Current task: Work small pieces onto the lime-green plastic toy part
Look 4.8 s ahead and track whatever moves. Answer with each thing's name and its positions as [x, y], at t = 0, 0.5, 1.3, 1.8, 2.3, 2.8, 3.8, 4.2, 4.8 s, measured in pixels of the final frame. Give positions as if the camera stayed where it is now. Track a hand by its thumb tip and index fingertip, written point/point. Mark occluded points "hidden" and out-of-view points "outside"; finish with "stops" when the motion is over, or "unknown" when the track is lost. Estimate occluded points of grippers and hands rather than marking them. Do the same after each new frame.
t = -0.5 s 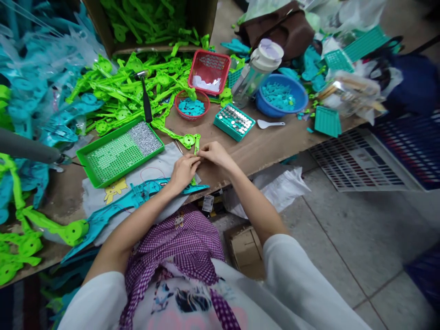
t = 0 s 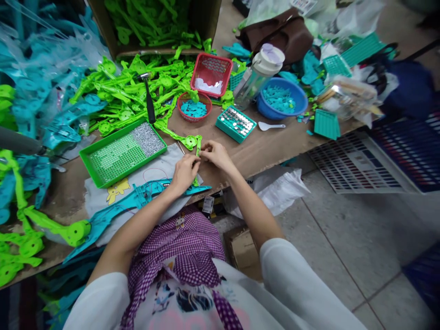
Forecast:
left hand: [197, 163]/[202, 160] [196, 161]/[199, 161] [191, 162]/[195, 158] [197, 152]/[198, 152] [200, 154]/[201, 154] [202, 158]/[203, 152] [201, 157]/[203, 155] stops
right hand: [200, 153]/[200, 150] [201, 149]/[198, 147] [202, 152]/[201, 153] [203, 153]/[202, 154] [206, 153]/[206, 155] [205, 154]/[205, 158] [206, 155]/[205, 156] stops

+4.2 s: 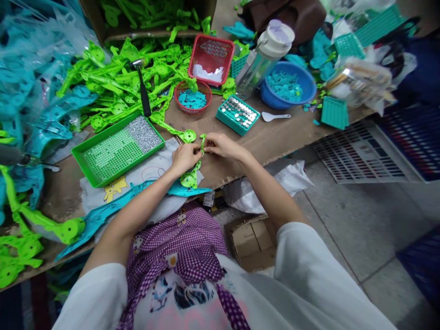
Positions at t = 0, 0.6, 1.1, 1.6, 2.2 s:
left hand: [201, 152]/[202, 151] [200, 152]/[200, 152] [197, 154]/[195, 155] [197, 159]/[200, 154] [194, 159]/[199, 157]

